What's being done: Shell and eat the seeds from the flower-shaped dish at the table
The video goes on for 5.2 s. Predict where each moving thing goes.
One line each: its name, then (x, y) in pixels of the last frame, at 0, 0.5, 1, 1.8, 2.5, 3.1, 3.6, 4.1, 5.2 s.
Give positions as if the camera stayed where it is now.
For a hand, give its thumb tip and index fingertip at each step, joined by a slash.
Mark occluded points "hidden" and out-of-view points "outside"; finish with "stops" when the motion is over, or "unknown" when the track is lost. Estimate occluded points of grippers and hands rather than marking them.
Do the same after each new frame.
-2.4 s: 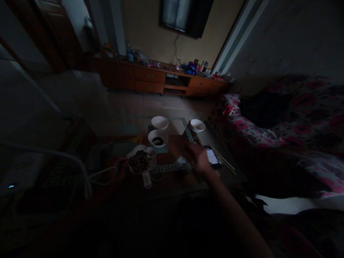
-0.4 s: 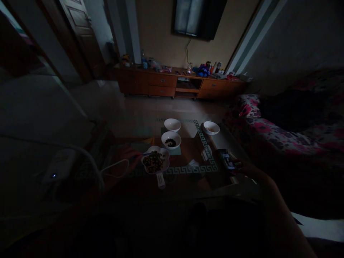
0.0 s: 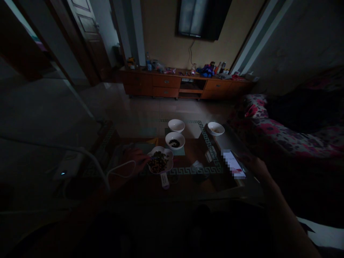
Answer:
right hand: (236, 158)/(237, 155) (214, 155)/(211, 153) (199, 164)/(196, 165) (192, 174)/(190, 173) stops

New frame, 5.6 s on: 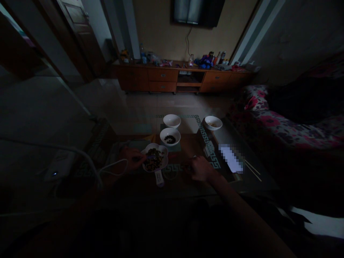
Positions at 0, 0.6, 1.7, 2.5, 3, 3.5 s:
dark reddish pair of chopsticks: (142, 156) (158, 141) (142, 141) stops
left hand: (148, 157)/(146, 158) (162, 141)/(160, 139) (145, 142)/(144, 142) stops

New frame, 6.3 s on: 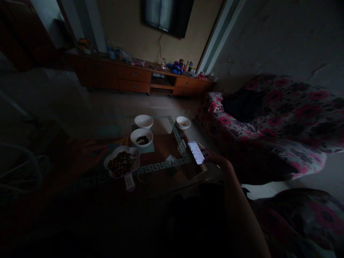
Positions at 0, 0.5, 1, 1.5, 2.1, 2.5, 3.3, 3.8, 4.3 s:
dark reddish pair of chopsticks: (104, 147) (105, 147) (105, 147) (104, 148) (105, 148) (105, 148) (106, 148) (107, 152) (108, 158)
left hand: (107, 148)/(106, 147) (108, 149)/(107, 147) (107, 148)/(107, 147) (106, 149)/(105, 149) (108, 149)/(107, 148) (107, 149)/(108, 148) (105, 151)/(106, 152) (106, 158)/(106, 160) (108, 159)/(108, 159)
right hand: (202, 161)/(198, 152) (203, 154)/(201, 153) (198, 147)/(200, 151) (192, 144)/(188, 143) (194, 146)/(197, 143) (201, 158)/(200, 147) (157, 154)/(153, 156) (102, 252)/(111, 243) outside

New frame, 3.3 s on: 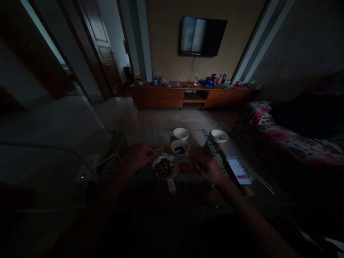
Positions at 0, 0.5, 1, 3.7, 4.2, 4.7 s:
dark reddish pair of chopsticks: (155, 153) (155, 156) (155, 160) (169, 149) (163, 154) (157, 162)
left hand: (155, 155)/(155, 156) (154, 160)/(154, 162) (155, 161)/(155, 162) (169, 150)/(169, 151) (163, 156)/(163, 154) (157, 164)/(157, 162)
right hand: (195, 163)/(191, 165) (152, 237)/(157, 233) outside unknown

